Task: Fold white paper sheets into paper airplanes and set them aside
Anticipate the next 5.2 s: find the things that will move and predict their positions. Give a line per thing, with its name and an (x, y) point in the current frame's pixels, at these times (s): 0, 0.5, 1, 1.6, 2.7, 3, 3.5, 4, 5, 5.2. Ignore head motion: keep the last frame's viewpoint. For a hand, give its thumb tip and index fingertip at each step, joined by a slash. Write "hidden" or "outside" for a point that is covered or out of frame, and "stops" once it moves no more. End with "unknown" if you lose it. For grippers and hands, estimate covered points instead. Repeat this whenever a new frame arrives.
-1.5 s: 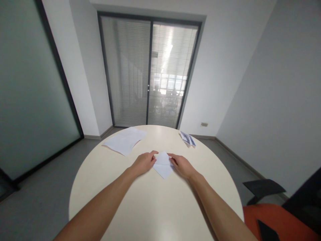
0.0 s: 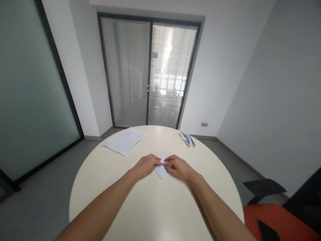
folded white paper: (162, 168) (163, 167) (164, 170) (163, 169) (166, 170) (166, 169) (164, 171) (165, 158) (164, 161) (163, 161)
left hand: (158, 165)/(162, 165) (157, 164)/(161, 165) (159, 167)/(163, 168) (157, 165)/(161, 165) (159, 169)/(160, 168) (160, 170)/(163, 165) (159, 162)/(162, 156) (154, 155)/(155, 155) (154, 164)/(159, 164) (157, 167)/(160, 165)
right hand: (167, 168)/(163, 167) (171, 166)/(174, 171) (166, 165)/(161, 162) (170, 168)/(166, 168) (172, 162)/(174, 163) (172, 160)/(173, 161) (168, 159)/(167, 155) (168, 159)/(170, 149) (172, 166)/(164, 160) (171, 167)/(163, 163)

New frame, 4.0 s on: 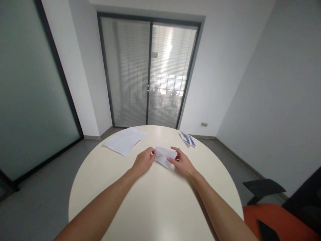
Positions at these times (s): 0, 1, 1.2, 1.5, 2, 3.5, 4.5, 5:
folded white paper: (165, 157) (164, 161) (163, 161) (163, 161) (161, 162) (164, 165) (162, 161) (162, 160)
left hand: (155, 155)/(155, 154) (154, 164)/(159, 164) (158, 167)/(161, 165) (159, 167)/(162, 165) (159, 165)/(158, 164) (159, 170)/(162, 163) (159, 169)/(160, 161) (160, 167)/(160, 165)
right hand: (168, 159)/(170, 148) (173, 166)/(164, 159) (172, 167)/(163, 163) (172, 168)/(163, 163) (167, 171)/(163, 168) (171, 164)/(167, 162) (166, 170)/(163, 168) (166, 173)/(163, 167)

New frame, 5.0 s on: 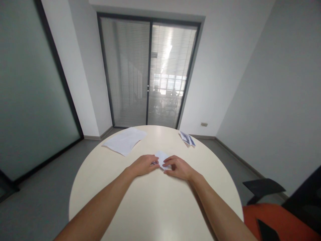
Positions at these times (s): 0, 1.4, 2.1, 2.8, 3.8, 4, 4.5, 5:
left hand: (159, 166)/(159, 164) (156, 160)/(158, 160) (155, 161)/(161, 154) (156, 164)/(163, 155) (159, 164)/(162, 160) (160, 165)/(163, 163) (158, 163)/(160, 162) (160, 165)/(162, 163)
right hand: (165, 173)/(163, 166) (168, 160)/(167, 162) (168, 159)/(167, 160) (168, 159)/(167, 160) (165, 166)/(160, 159) (165, 166)/(160, 160) (167, 164)/(165, 164) (168, 165)/(165, 165)

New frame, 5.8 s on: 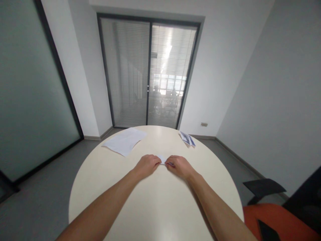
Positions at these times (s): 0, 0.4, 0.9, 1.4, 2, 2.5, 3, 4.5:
left hand: (159, 163)/(161, 165) (160, 164)/(160, 164) (158, 161)/(158, 162) (158, 162)/(159, 162) (155, 154)/(153, 150) (157, 157)/(158, 151) (159, 158)/(160, 152) (157, 159)/(163, 152)
right hand: (169, 165)/(165, 165) (168, 164)/(164, 165) (170, 163)/(166, 163) (170, 162)/(166, 163) (172, 162)/(167, 159) (168, 163)/(164, 160) (166, 162)/(164, 158) (171, 160)/(166, 155)

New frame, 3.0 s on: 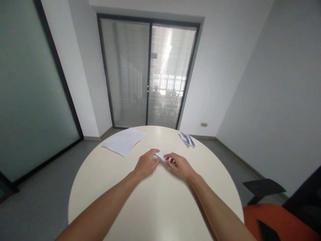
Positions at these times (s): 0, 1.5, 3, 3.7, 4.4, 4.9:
folded white paper: (161, 157) (164, 162) (164, 163) (165, 165) stops
left hand: (159, 158)/(160, 152) (157, 160)/(163, 152) (161, 165)/(164, 166) (162, 168)/(163, 167) (162, 172)/(162, 166) (161, 169)/(162, 163)
right hand: (166, 162)/(164, 158) (171, 160)/(166, 155) (167, 168)/(164, 163) (166, 171)/(161, 161) (164, 175)/(160, 161) (164, 175)/(161, 163)

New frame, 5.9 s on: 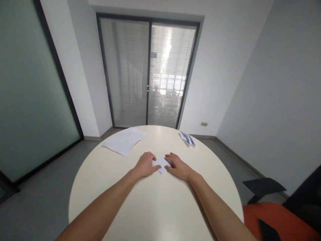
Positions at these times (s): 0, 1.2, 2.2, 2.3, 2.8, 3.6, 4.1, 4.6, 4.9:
folded white paper: (161, 165) (163, 158) (163, 160) (163, 160) (162, 160) (160, 152) (161, 152) (163, 153) (165, 156)
left hand: (160, 166)/(156, 161) (160, 154)/(161, 153) (160, 154)/(161, 154) (160, 154)/(162, 154) (156, 151)/(157, 152) (147, 146)/(148, 146) (146, 145)/(147, 146) (152, 149)/(151, 148) (154, 152)/(154, 151)
right hand: (166, 167)/(163, 160) (168, 156)/(165, 150) (169, 155)/(164, 152) (169, 155)/(164, 152) (171, 155)/(169, 155) (175, 153)/(174, 150) (176, 154)/(173, 149) (169, 163)/(169, 148) (166, 164)/(166, 147)

